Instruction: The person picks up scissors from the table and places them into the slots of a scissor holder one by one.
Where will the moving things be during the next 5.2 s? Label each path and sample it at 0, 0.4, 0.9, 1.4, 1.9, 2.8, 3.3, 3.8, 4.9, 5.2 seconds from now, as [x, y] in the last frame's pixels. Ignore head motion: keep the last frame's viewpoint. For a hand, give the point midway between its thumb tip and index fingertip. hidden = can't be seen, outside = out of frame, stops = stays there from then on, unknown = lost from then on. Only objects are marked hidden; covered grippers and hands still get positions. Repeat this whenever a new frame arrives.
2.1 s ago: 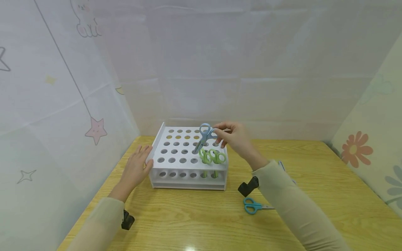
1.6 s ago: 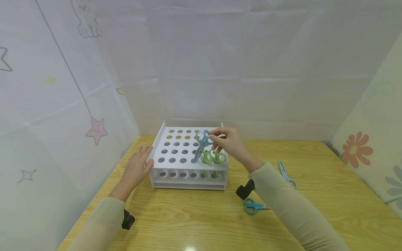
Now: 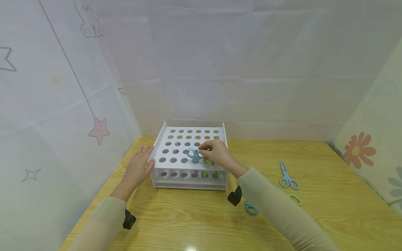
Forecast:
right hand: [203, 152] [203, 153] [204, 152] [209, 149] [221, 146] [256, 142] [271, 146] [281, 152] [293, 173] [294, 179]

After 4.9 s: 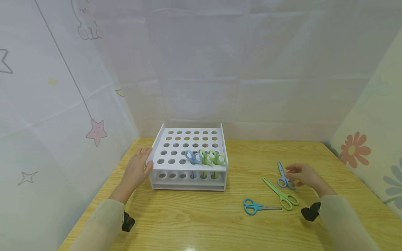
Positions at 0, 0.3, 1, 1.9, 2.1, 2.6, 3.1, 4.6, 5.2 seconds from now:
light blue scissors: [284, 177] [284, 177] [284, 177] [284, 172] [286, 168] [285, 156] [278, 144] [253, 123] [243, 121]
right hand: [291, 172] [292, 179] [293, 186] [297, 179] [297, 173] [294, 159] [287, 147] [266, 125] [257, 121]

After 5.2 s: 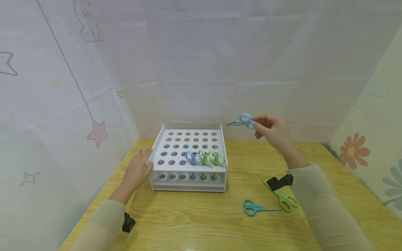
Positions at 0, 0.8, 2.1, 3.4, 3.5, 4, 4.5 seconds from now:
light blue scissors: [242, 122] [223, 126] [200, 138] [185, 153] [185, 155] [183, 158] [182, 160]
right hand: [257, 123] [237, 125] [213, 132] [194, 147] [192, 148] [189, 153] [189, 156]

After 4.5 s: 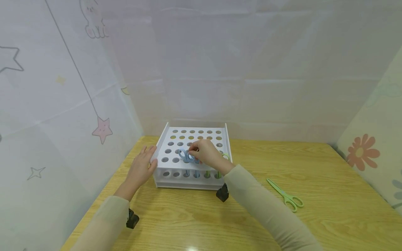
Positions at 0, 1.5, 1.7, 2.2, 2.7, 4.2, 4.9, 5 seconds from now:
right hand: [193, 155] [219, 143] [229, 141] [246, 141] [261, 143] [291, 172] [292, 191] [292, 192]

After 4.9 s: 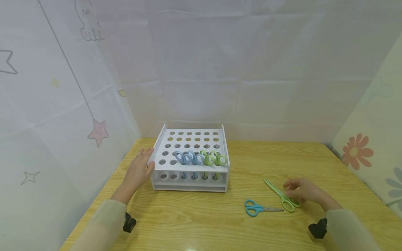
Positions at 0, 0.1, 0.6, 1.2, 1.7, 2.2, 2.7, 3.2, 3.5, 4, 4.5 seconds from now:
large light green scissors: [282, 196] [282, 196] [282, 196] [283, 197] [283, 197] [283, 193] [284, 181] [280, 164] [274, 155] [266, 145] [256, 135]
right hand: [289, 191] [289, 192] [291, 196] [294, 201] [294, 201] [294, 199] [293, 185] [290, 167] [285, 157] [276, 146] [267, 135]

